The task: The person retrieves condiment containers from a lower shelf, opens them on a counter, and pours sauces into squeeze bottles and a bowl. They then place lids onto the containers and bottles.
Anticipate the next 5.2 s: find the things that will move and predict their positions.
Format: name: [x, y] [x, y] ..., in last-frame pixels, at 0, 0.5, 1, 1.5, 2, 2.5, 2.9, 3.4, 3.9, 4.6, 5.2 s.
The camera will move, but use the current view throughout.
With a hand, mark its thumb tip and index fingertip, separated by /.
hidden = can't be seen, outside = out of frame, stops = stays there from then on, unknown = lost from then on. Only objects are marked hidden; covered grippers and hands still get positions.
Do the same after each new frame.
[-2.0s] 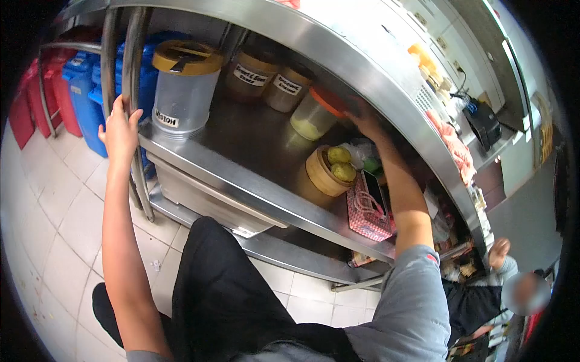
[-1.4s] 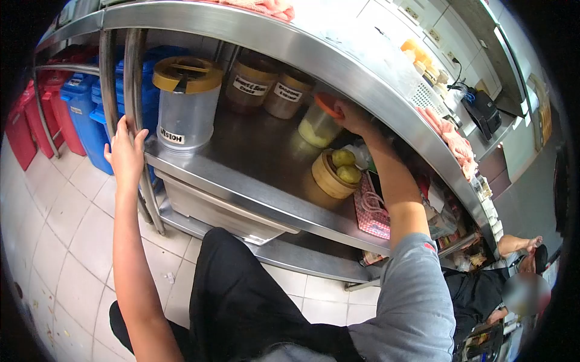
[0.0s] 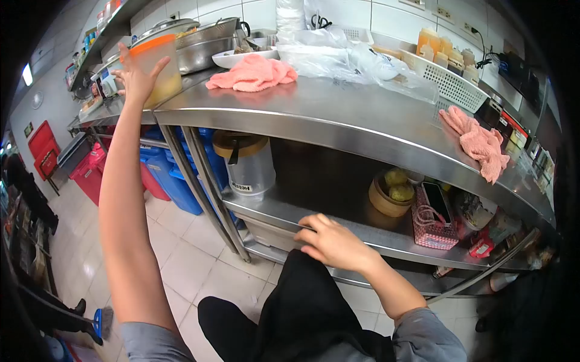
clear container labeled Hoisin: [249, 170] [249, 170] [261, 178] [265, 188] [269, 214] [238, 247] [246, 271] [242, 282] [255, 271] [245, 207] [269, 199]
gold lid of the hoisin container: [240, 142] [240, 142] [251, 140] [234, 156] [230, 184] [176, 214] [204, 246] [207, 259] [218, 263] [189, 197] [263, 163]
metal spoon: [235, 150] [236, 148] [254, 165] [311, 182] [300, 229] [290, 269] [288, 283] [269, 287] [249, 291] [220, 214] hidden
left hand: [169, 56]/[119, 51] [234, 171]/[212, 152] [265, 156]/[216, 138] [260, 178]/[220, 172] [231, 231]/[220, 200] [164, 257]/[194, 216] [206, 259]/[225, 249] [216, 268]/[224, 262] [253, 268]/[241, 258] [167, 230]/[176, 216] [272, 186]/[246, 171]
right hand: [305, 250]/[300, 237] [235, 167]/[229, 142] [263, 187]/[259, 173] [297, 201]/[304, 179] [265, 237]/[277, 173] [269, 230]/[266, 218] [254, 238]/[251, 253] [297, 318]/[287, 301] [267, 309]/[262, 233] [253, 247]/[280, 185] [274, 203]/[283, 151]

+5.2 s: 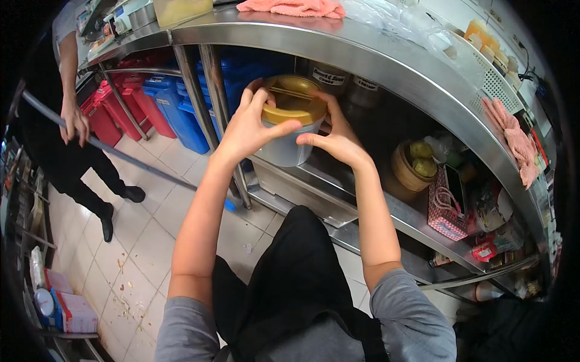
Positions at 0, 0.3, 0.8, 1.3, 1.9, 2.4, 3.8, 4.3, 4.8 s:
clear container labeled Hoisin: [290, 140] [281, 138] [280, 119] [282, 109] stops
gold lid of the hoisin container: [290, 99] [286, 94] [273, 81] [283, 77] stops
sweet and sour sauce container: [328, 79] [328, 79] [328, 78] [353, 123] [516, 218] [490, 59] [478, 49] stops
gold lid of the sweet and sour container: hidden hidden hidden [361, 101] hidden hidden [489, 15] stops
black vinegar container with gold lid: [364, 92] [364, 92] [364, 92] [364, 92] [364, 92] [364, 92] [320, 150] [91, 96] outside
left hand: [298, 125]/[269, 104] [278, 116]/[263, 89] [292, 109]/[271, 80] [262, 99]/[268, 78] [281, 123]/[286, 84] [287, 121]/[255, 79] [292, 156]/[267, 121] [61, 138]/[68, 98] outside
right hand: [296, 145]/[314, 91] [282, 141]/[307, 90] [330, 70]/[341, 54] [367, 131]/[366, 107] unknown

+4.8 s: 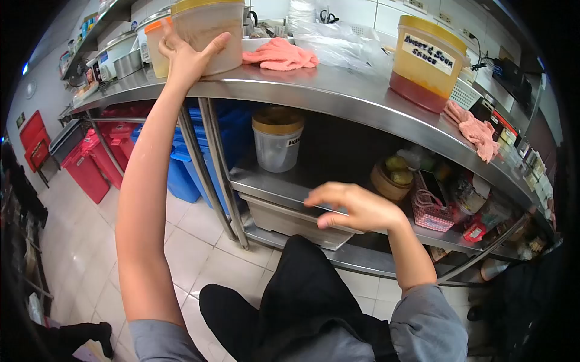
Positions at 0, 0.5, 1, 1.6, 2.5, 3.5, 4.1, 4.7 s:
clear container labeled Hoisin: [277, 147] [276, 158] [125, 117] [132, 62] [137, 59] stops
gold lid of the hoisin container: [277, 119] [269, 128] [104, 74] [123, 29] [133, 36] stops
black vinegar container with gold lid: [208, 34] [212, 46] stops
bamboo steamer with green fruit: [392, 178] [392, 178] [392, 178] [392, 178] [392, 178] [384, 176] [364, 182] [301, 158]
left hand: [229, 39]/[156, 25] [219, 92]/[159, 62] [151, 107]/[57, 119] [148, 45]/[89, 50] [252, 83]/[221, 41] [315, 112]/[305, 82] stops
right hand: [320, 227]/[309, 203] [279, 155]/[272, 133] [258, 237]/[237, 185] [392, 203]/[395, 182] [468, 56]/[480, 34] [367, 185]/[371, 172] [359, 198]/[361, 187] [349, 139]/[349, 135]

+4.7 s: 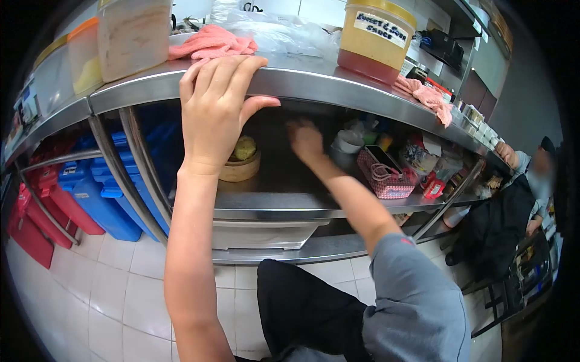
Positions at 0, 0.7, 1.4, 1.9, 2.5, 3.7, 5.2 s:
sweet and sour sauce container: [375, 42] [375, 42] [375, 42] [375, 42] [375, 42] [375, 42] [403, 19]
gold lid of the sweet and sour container: [382, 10] [382, 10] [382, 10] [382, 10] [382, 10] [382, 10] [402, 3]
pink cloth: [426, 98] [426, 98] [426, 98] [426, 98] [426, 98] [409, 111] [415, 113]
left hand: [274, 101]/[262, 60] [274, 101]/[257, 61] [275, 102]/[254, 62] [275, 100]/[259, 62] [277, 105]/[262, 66] [412, 16]/outside [428, 34]/outside
right hand: [290, 130]/[289, 126] [366, 127]/[370, 121] [361, 118]/[362, 111] [351, 133]/[353, 131] [309, 114]/[311, 111] [432, 110]/[416, 91] [434, 57]/[409, 57]

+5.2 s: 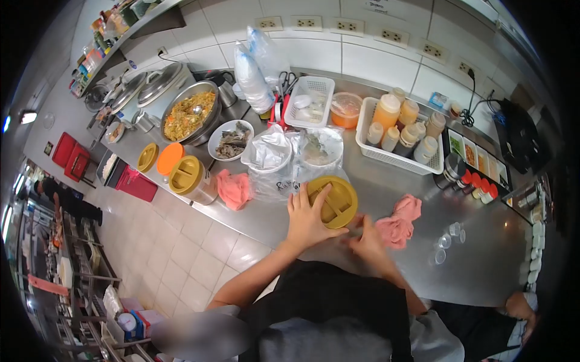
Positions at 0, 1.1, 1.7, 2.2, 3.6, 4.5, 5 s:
sweet and sour sauce container: [330, 212] [349, 207] [354, 194] stops
gold lid of the sweet and sour container: [331, 202] [344, 197] [254, 216] [273, 207] stops
orange-stained squeeze bottle: [409, 113] [409, 113] [409, 113] [408, 114] [303, 207] [319, 220] [317, 223]
translucent squeeze bottle cap: [411, 105] [411, 105] [411, 105] hidden [300, 201] [308, 221] [347, 196]
left hand: [344, 232]/[328, 184] [346, 231]/[345, 185] [227, 222]/[248, 208] [278, 228]/[263, 215] [322, 214]/[304, 191] [330, 232]/[323, 203] [331, 232]/[323, 208]
right hand: [340, 246]/[358, 215] [337, 235]/[355, 195] [414, 143]/[419, 129] [403, 104]/[417, 104] [294, 213]/[307, 191] [309, 212]/[308, 201] [316, 225]/[318, 215]

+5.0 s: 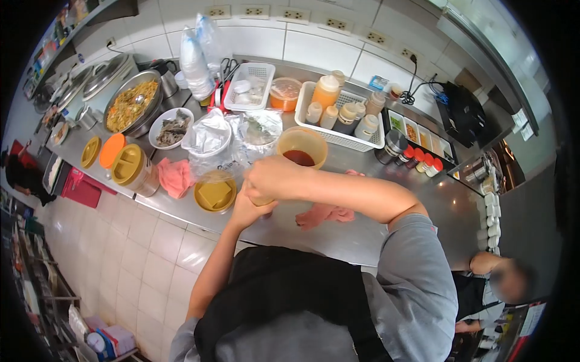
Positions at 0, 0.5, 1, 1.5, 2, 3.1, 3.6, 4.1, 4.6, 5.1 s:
sweet and sour sauce container: [302, 150] [302, 150] [302, 150] [302, 150] [295, 143] [234, 142] [221, 142] stops
orange-stained squeeze bottle: [261, 199] [262, 198] [260, 187] [259, 187] [258, 187] hidden [272, 185] stops
translucent squeeze bottle cap: [289, 163] [322, 139] [347, 121] [331, 175] stops
left hand: [277, 205]/[266, 183] [275, 206]/[263, 181] [275, 203]/[260, 180] [276, 204]/[256, 180] [270, 205]/[251, 179] unknown
right hand: [261, 196]/[262, 188] [263, 194]/[262, 185] [337, 131]/[345, 116] [329, 136]/[330, 138] [329, 144]/[327, 132] [331, 134]/[327, 106] [331, 132]/[325, 103] [330, 132]/[325, 103] [333, 129]/[328, 100] [334, 130]/[329, 100]

